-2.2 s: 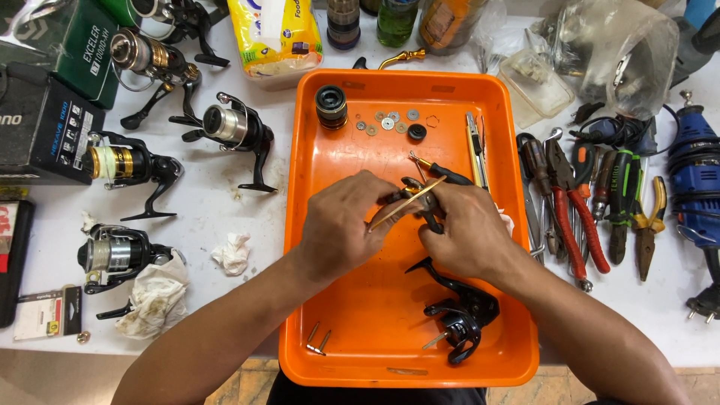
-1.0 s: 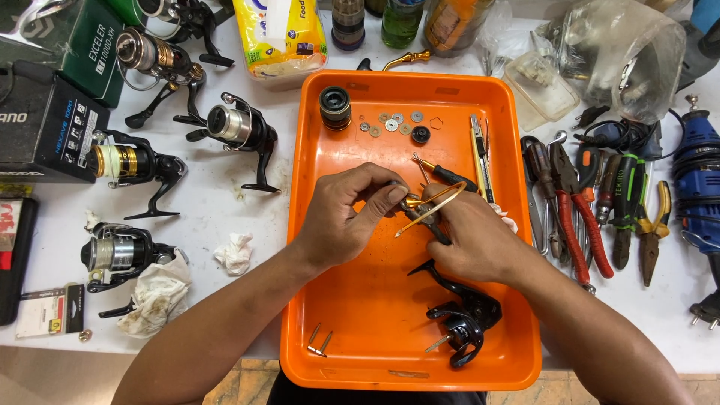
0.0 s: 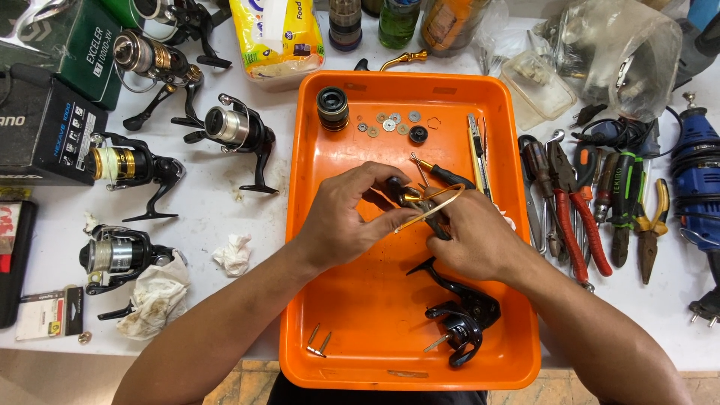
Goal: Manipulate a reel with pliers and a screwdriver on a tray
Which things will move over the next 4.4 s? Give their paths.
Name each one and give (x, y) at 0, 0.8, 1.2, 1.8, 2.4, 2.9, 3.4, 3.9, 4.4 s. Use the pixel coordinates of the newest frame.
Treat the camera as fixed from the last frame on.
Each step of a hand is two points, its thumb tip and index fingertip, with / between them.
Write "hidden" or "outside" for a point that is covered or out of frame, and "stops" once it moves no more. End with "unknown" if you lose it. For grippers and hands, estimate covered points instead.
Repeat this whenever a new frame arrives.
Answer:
gold bail wire with black arm: (428, 197) (429, 195) (439, 190) (440, 197) (442, 211) (445, 219) (447, 211) (449, 200) (412, 155)
dark gray slip-joint pliers: (433, 222) (435, 220) (431, 226) (429, 226) (429, 228) (432, 232) (435, 228) (440, 224) (446, 211)
left hand: (417, 211)/(408, 180) (414, 206)/(412, 167) (398, 194)/(409, 194) (401, 193)/(417, 184) (402, 195)/(422, 185) (401, 197)/(427, 191) (422, 235)/(424, 185) (415, 210)/(425, 182) (400, 198)/(405, 187)
right hand: (435, 239)/(439, 229) (436, 235)/(444, 231) (431, 241)/(442, 234) (434, 250)/(431, 232) (431, 248)/(425, 230) (431, 243)/(419, 225) (442, 240)/(441, 230) (446, 236)/(442, 227) (449, 233)/(441, 217)

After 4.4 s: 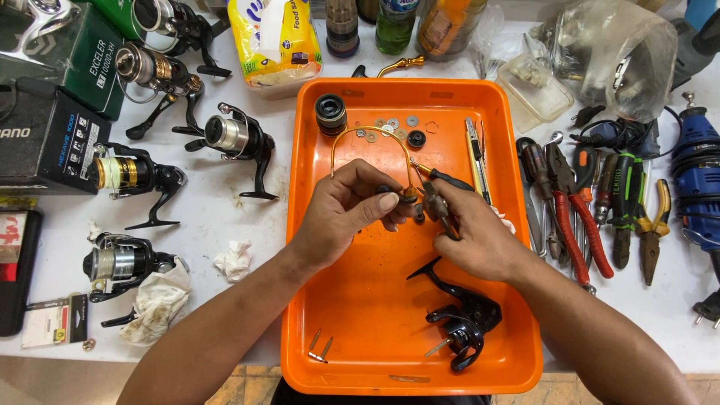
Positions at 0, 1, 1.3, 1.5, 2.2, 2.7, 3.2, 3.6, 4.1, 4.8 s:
gold bail wire with black arm: (405, 158) (437, 191) (444, 197) (444, 210) (379, 145) (401, 162) (423, 196) (421, 204) (420, 209) (422, 212)
dark gray slip-joint pliers: (441, 213) (480, 204) (476, 198) (478, 195) (429, 209) (404, 238) (412, 242) stops
left hand: (394, 200)/(399, 189) (407, 214)/(418, 206) (411, 217)/(423, 211) (426, 237)/(430, 206) (353, 163)/(372, 161) (379, 173)/(382, 151) (412, 205)/(409, 182) (416, 222)/(418, 187) (415, 224)/(419, 203) (413, 223)/(419, 219)
right hand: (445, 234)/(436, 219) (442, 212)/(435, 206) (446, 208)/(429, 208) (439, 207)/(438, 214) (424, 217)/(428, 196) (405, 247)/(406, 221) (421, 204)/(423, 181) (433, 193)/(424, 189) (428, 197)/(416, 199) (431, 208)/(415, 215)

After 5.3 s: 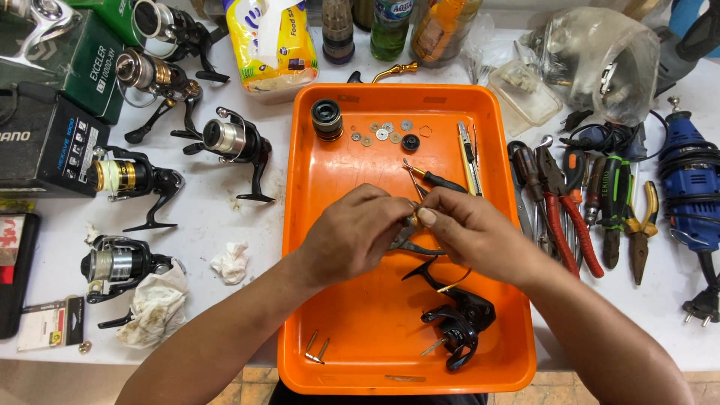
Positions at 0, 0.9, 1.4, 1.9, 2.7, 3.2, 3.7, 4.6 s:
left hand: (403, 218)/(417, 213) (413, 233)/(413, 214) (414, 229)/(418, 217) (406, 219)/(414, 219) (407, 223)/(406, 222) (412, 227)/(412, 222) (410, 224)/(409, 223) (415, 233)/(413, 222)
right hand: (426, 215)/(414, 226) (418, 223)/(415, 223) (422, 211)/(440, 246) (421, 218)/(448, 247) (415, 233)/(426, 242) (420, 222)/(433, 242) (418, 225)/(425, 231) (430, 212)/(445, 249)

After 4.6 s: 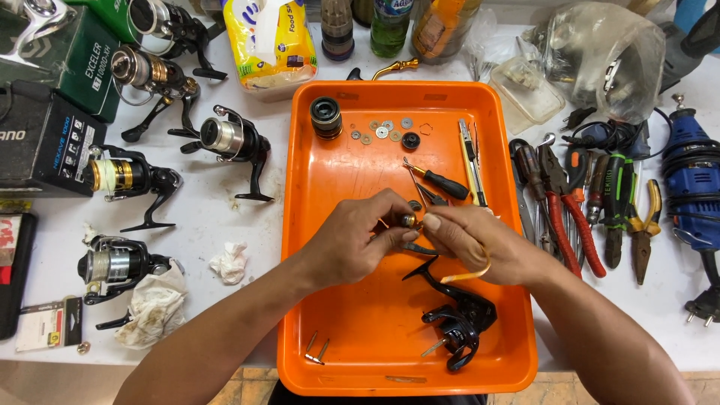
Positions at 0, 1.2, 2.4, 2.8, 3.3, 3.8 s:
gold bail wire with black arm: (421, 224) (421, 219) (402, 187) (409, 189) (404, 183) (417, 198)
left hand: (414, 231)/(412, 220) (412, 233)/(412, 221) (401, 216)/(382, 207) (407, 230)/(396, 213) (397, 214)/(386, 198) (395, 208)/(395, 209)
right hand: (429, 210)/(445, 248) (422, 219)/(429, 230) (430, 191)/(424, 180) (436, 181)/(429, 175) (424, 196)/(421, 187) (433, 219)/(442, 200)

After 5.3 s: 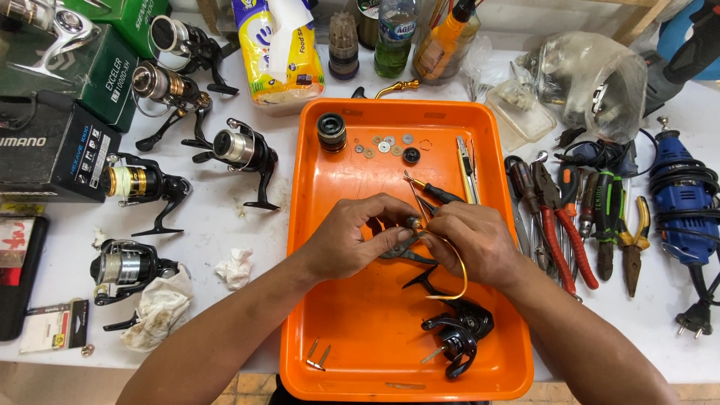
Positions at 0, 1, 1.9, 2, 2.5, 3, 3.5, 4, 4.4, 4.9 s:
gold bail wire with black arm: (436, 236) (417, 234) (418, 244) (418, 244) (422, 228) (422, 229) (430, 221) (429, 245) (425, 247) (419, 248)
left hand: (408, 231)/(417, 213) (404, 234)/(409, 223) (414, 240)/(416, 230) (415, 242)/(417, 234) (417, 232)/(410, 231) (417, 239)/(410, 238) (412, 225)/(412, 220) (420, 246)/(418, 240) stops
right hand: (424, 235)/(425, 234) (420, 221)/(410, 212) (419, 241)/(413, 222) (418, 242)/(415, 223) (422, 232)/(418, 231) (427, 226)/(426, 230) (431, 223)/(426, 229) (422, 227)/(407, 227) (413, 234)/(407, 234) (410, 245)/(412, 242)

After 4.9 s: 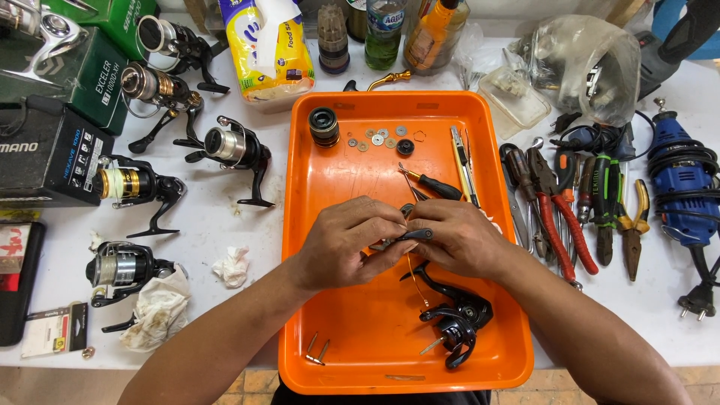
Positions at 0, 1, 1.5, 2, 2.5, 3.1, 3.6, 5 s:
gold bail wire with black arm: (411, 242) (384, 206) (360, 177) (369, 198) (379, 229) (383, 233) (380, 237) (383, 232)
large brown-handled screwdriver: (524, 189) (524, 189) (519, 182) (516, 177) (565, 163) (500, 221) (485, 224) (498, 236)
left hand: (413, 241)/(406, 234) (385, 200)/(389, 186) (368, 181)/(372, 174) (381, 205)/(390, 200) (386, 240)/(398, 238) (390, 254)/(406, 247) (394, 261)/(407, 250) (406, 258)/(403, 237)
right hand: (402, 239)/(405, 237) (402, 231)/(405, 218) (503, 145)/(490, 139) (506, 185)/(538, 170) (538, 176)/(574, 155) (546, 221)/(530, 201) (517, 224)/(517, 200) (494, 251)/(502, 228)

